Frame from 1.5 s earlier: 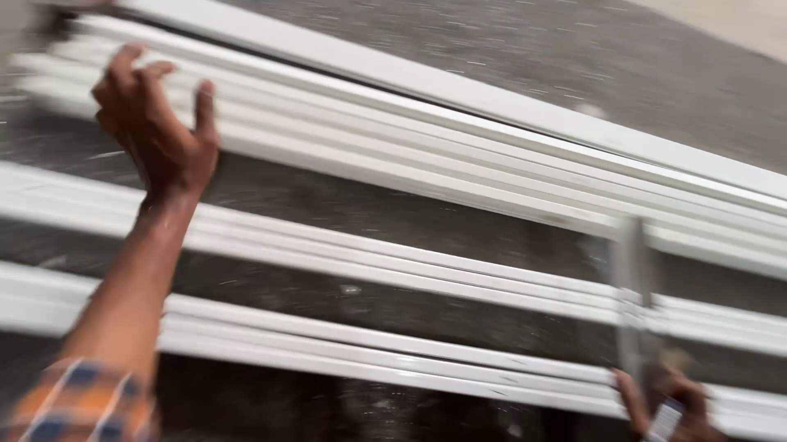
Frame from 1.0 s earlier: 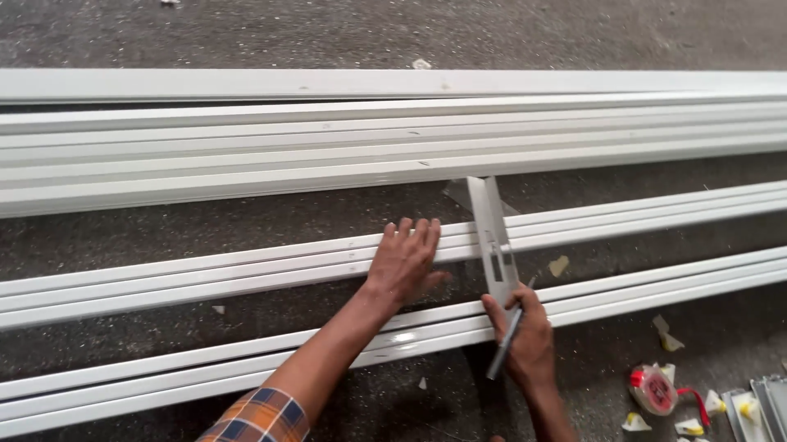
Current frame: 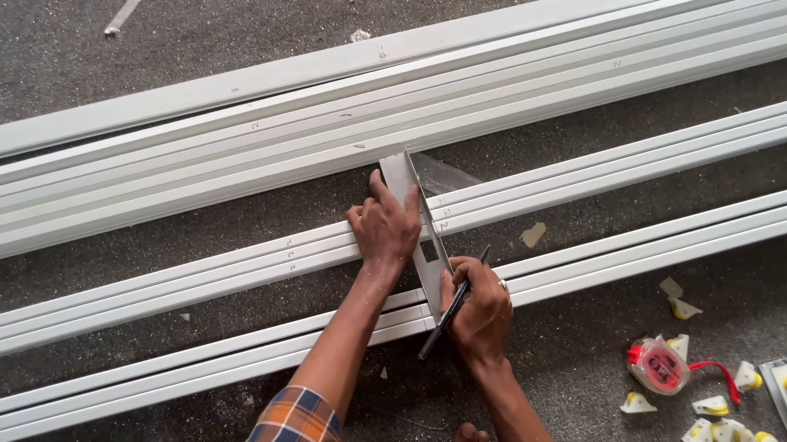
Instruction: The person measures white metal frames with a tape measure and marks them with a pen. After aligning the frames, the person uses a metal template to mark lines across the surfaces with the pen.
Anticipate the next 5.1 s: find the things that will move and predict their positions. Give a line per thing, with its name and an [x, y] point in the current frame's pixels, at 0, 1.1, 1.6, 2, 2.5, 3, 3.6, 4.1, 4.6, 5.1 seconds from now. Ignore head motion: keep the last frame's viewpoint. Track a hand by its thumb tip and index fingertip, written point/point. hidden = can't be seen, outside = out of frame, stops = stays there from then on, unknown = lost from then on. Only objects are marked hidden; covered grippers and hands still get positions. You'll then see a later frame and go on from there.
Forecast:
black marker pen: [453, 304] [458, 303] [461, 304] [460, 300] [457, 300] [459, 299] [457, 300] [457, 301] [457, 299] [517, 240]
right hand: [446, 273]/[454, 276] [453, 269]/[462, 281] [453, 268]/[463, 282] [452, 266]/[461, 277] [451, 265]/[459, 277] [451, 266]/[460, 278] [450, 267]/[459, 281] [449, 267]/[458, 281] [448, 266]/[459, 276] [485, 208]/[470, 198]

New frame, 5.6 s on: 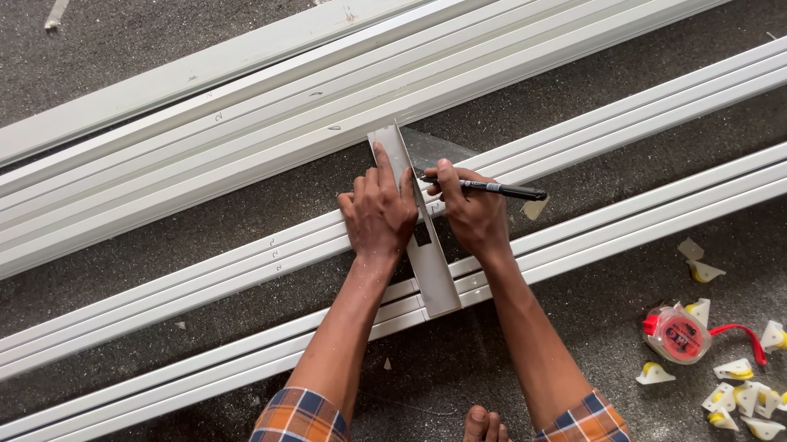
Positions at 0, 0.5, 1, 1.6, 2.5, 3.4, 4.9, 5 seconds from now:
black marker pen: [484, 187] [477, 185] [480, 216] [506, 229] [467, 284] stops
right hand: [443, 163]/[430, 172] [436, 165]/[426, 175] [440, 193]/[433, 203] [458, 199]/[449, 191] [440, 256]/[447, 254] [443, 260]/[452, 260] [442, 259]/[450, 258] [442, 255]/[448, 251]

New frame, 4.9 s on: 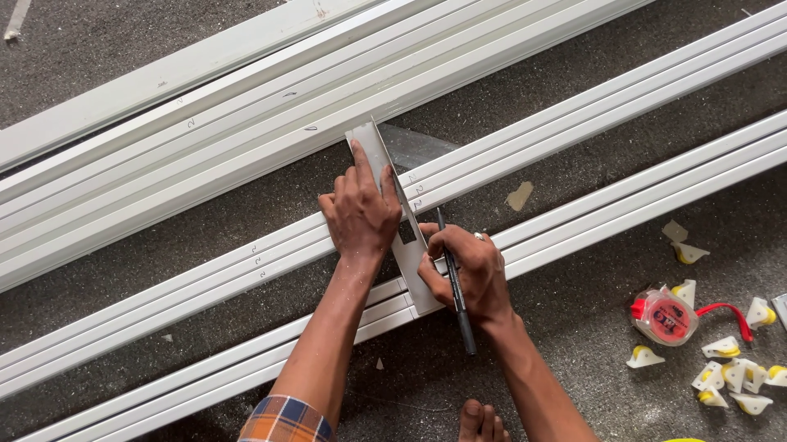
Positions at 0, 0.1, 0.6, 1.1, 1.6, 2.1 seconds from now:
black marker pen: [455, 281] [455, 280] [469, 206] [460, 187] [460, 189] [468, 231]
right hand: [427, 256]/[435, 254] [426, 252]/[433, 247] [428, 181]/[417, 171] [417, 173]/[409, 170] [419, 179]/[410, 179] [429, 213]/[421, 208]

